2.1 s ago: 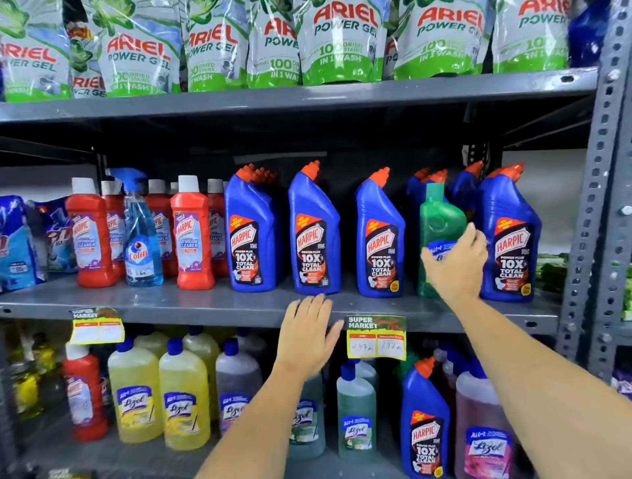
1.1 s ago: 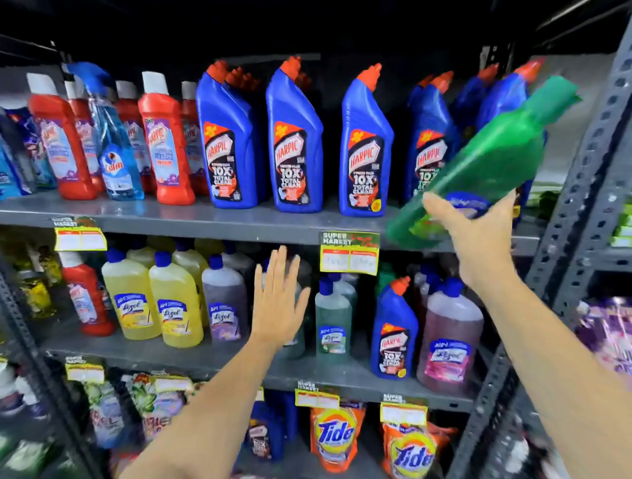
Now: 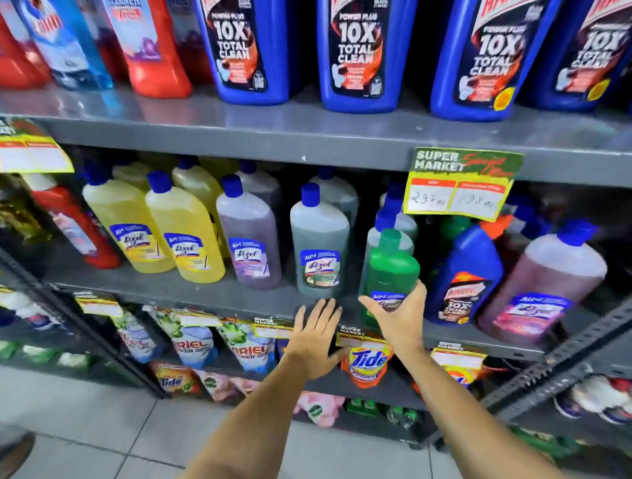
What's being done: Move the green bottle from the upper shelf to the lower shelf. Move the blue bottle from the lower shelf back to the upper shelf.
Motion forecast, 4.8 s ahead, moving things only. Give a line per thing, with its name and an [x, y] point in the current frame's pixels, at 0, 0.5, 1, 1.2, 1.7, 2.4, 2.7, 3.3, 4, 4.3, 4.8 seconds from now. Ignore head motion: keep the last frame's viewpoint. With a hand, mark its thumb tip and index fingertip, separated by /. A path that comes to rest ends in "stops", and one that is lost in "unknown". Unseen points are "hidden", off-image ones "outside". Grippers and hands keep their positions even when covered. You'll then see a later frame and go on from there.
blue Harpic bottle with orange cap: [466, 275] [468, 272] [463, 277] [477, 307] outside outside outside outside outside outside outside
left hand: [347, 346]/[337, 305] [347, 346]/[337, 306] [347, 338]/[341, 306] [360, 303]/[358, 263] [431, 139]/[416, 109] [432, 140]/[411, 130] [432, 138]/[413, 129] [431, 138]/[412, 129] [431, 138]/[412, 129] [427, 134]/[412, 126] [356, 279]/[350, 245]
right hand: [359, 299]/[397, 279] [433, 288]/[494, 288] [422, 295]/[483, 283] [428, 321]/[496, 305] [573, 215]/outside [593, 30]/outside [548, 114]/outside [534, 102]/outside [536, 101]/outside [550, 92]/outside [420, 278]/[458, 248]

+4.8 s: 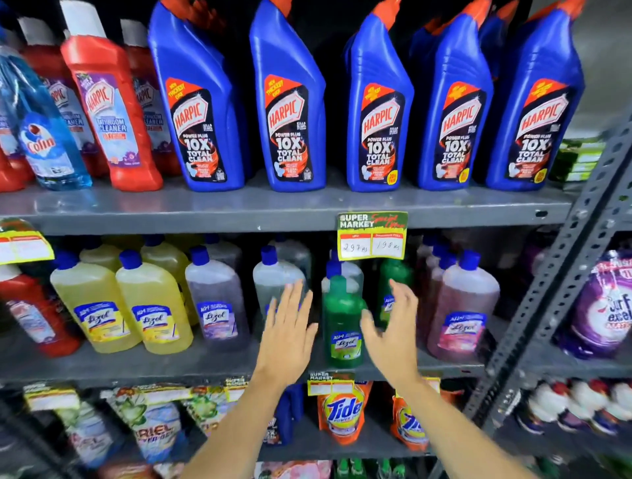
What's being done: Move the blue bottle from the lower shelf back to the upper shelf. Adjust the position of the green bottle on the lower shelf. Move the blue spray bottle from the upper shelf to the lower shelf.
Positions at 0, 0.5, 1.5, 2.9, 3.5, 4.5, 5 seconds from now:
green Lizol bottle: [344, 324] [343, 319] [398, 311] [394, 304] [395, 305] [353, 317] hidden
left hand: [314, 321]/[306, 293] [322, 391]/[314, 356] [324, 393]/[314, 357] [324, 397]/[314, 363] [323, 391]/[311, 355] [41, 264]/[5, 220] outside
right hand: [365, 312]/[389, 283] [321, 337]/[363, 314] [374, 330]/[415, 308] [371, 327]/[404, 309] [368, 336]/[414, 313] [128, 217]/[138, 157] [7, 182]/[5, 122]

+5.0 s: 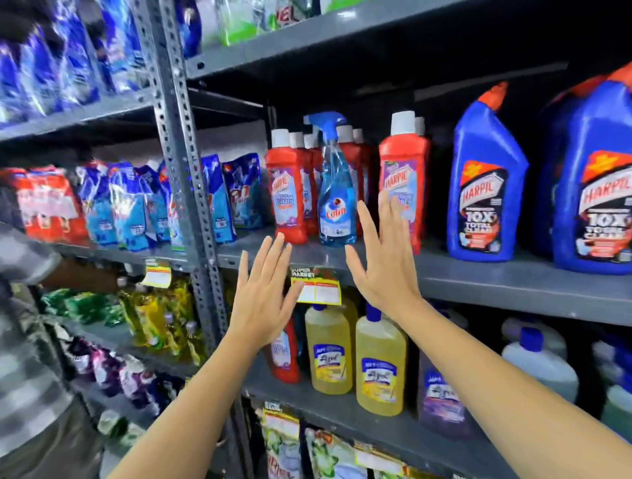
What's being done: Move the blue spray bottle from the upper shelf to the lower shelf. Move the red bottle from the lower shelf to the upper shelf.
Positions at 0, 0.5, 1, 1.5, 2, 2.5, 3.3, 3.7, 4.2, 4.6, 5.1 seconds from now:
blue Colin spray bottle: [336, 187] [336, 187] [339, 186] [336, 179] [301, 342] [316, 360] [303, 356] stops
red Harpic bottle with white cap: [283, 348] [283, 348] [283, 348] [283, 348] [283, 348] [283, 348] [283, 348] [283, 348] [274, 338] [256, 271] [318, 189]
left hand: [300, 281]/[287, 246] [296, 260]/[293, 253] [296, 263]/[292, 256] [286, 285]/[283, 255] [273, 398]/[281, 380] [273, 413]/[280, 387] [273, 416]/[279, 387] [273, 418]/[278, 388] [273, 423]/[278, 390] [276, 379]/[286, 356] [277, 266]/[280, 244]
right hand: [350, 246]/[362, 202] [337, 215]/[351, 181] [328, 214]/[351, 189] [310, 230]/[341, 199] [278, 372]/[308, 345] [306, 388]/[323, 362] [286, 371]/[297, 362] [262, 358]/[301, 340] [268, 356]/[284, 347] [242, 307]/[254, 285] [309, 219]/[326, 202]

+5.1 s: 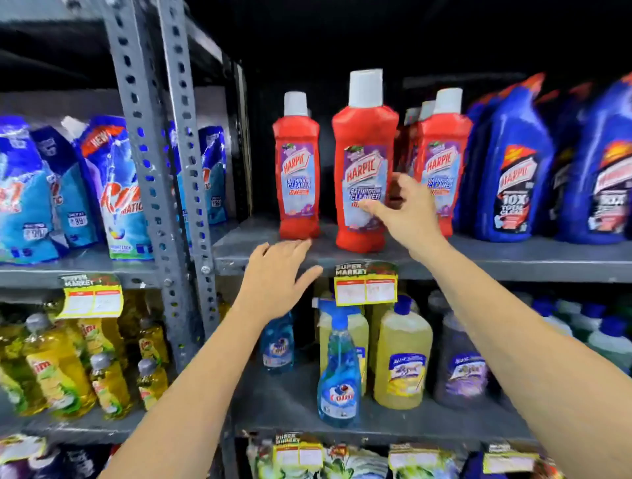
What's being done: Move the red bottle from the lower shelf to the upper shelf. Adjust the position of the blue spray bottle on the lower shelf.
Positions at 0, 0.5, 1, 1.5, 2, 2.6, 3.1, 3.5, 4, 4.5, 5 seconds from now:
blue Colin spray bottle: [340, 371] [340, 371] [340, 371] [340, 371] [340, 371] [340, 371] [339, 365] [324, 364] [296, 356] [272, 349] [271, 350]
left hand: [317, 265]/[308, 238] [316, 264]/[310, 240] [316, 264]/[309, 240] [316, 265]/[309, 242] [315, 267]/[307, 245] [308, 295]/[296, 261] [296, 469]/[284, 438] [295, 458]/[283, 440] [292, 466]/[282, 429] [293, 471]/[283, 432] [294, 462]/[281, 431]
right hand: [358, 204]/[372, 184] [352, 219]/[375, 196] [349, 225]/[374, 200] [353, 222]/[370, 195] [353, 222]/[371, 193] [372, 290]/[364, 288] [337, 374]/[345, 358] [320, 401]/[338, 359] [293, 389]/[308, 351] [269, 383]/[284, 340] [268, 384]/[283, 339]

